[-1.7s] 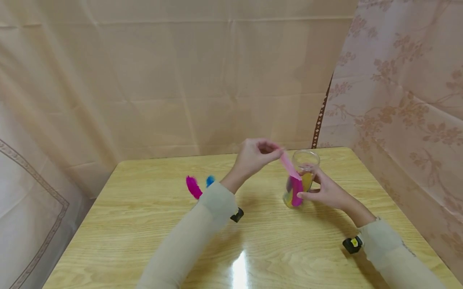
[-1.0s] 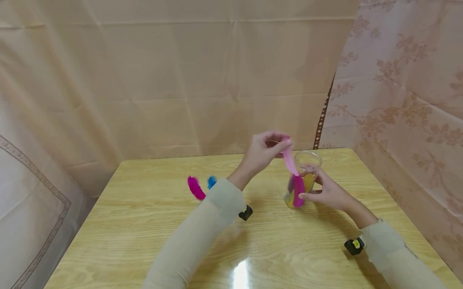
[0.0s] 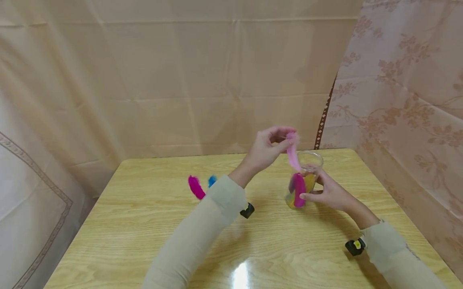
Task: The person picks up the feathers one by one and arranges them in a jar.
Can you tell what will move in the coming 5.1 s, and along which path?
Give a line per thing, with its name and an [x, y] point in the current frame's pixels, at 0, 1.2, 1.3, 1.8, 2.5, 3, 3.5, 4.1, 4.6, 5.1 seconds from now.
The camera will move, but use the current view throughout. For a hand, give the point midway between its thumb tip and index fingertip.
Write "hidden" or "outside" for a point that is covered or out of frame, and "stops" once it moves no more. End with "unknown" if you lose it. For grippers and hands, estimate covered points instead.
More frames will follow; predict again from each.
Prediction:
light pink feather: [292, 153] [304, 152] [305, 153] [308, 150] [310, 158] [309, 167] [306, 164] [310, 166] [306, 172] [294, 194]
left hand: [296, 136] [316, 139] [318, 140] [321, 136] [321, 147] [321, 153] [315, 151] stops

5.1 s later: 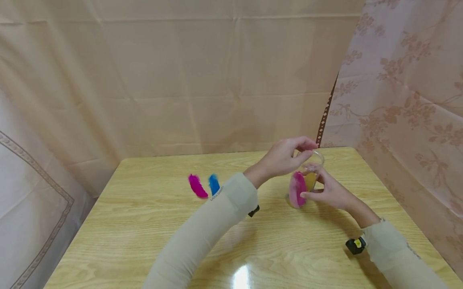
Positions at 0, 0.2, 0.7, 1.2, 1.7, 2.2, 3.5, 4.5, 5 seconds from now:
left hand: [315, 152] [315, 153] [313, 154] [289, 156] [246, 161] [223, 174] [217, 182] stops

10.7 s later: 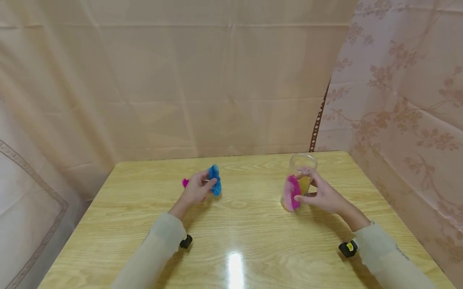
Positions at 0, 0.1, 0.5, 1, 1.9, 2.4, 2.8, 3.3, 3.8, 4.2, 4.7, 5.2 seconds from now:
blue feather: [216, 181] [216, 180] [213, 180] [216, 179] [246, 174] [261, 172] [273, 171] [284, 160] [300, 147] [308, 147] [306, 151] [305, 153]
left hand: [217, 178] [217, 176] [214, 175] [217, 174] [247, 171] [260, 168] [272, 165] [283, 155] [298, 143] [304, 143] [305, 148] [305, 151]

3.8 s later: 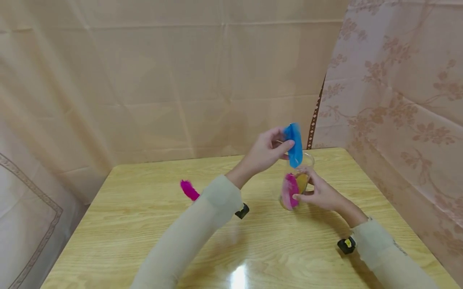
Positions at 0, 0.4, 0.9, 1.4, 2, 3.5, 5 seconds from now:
blue feather: [295, 144] [303, 144] [301, 148] [299, 151] [295, 152] [284, 187] [284, 187]
left hand: [295, 141] [301, 141] [302, 146] [302, 148] [299, 150] [291, 150] [195, 168]

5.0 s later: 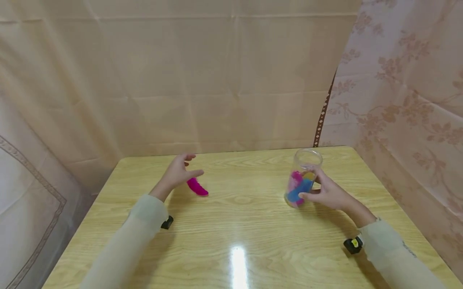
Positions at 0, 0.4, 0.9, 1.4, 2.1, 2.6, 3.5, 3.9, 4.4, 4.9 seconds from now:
left hand: [200, 164] [194, 177] [193, 178] [194, 180] [195, 179] stops

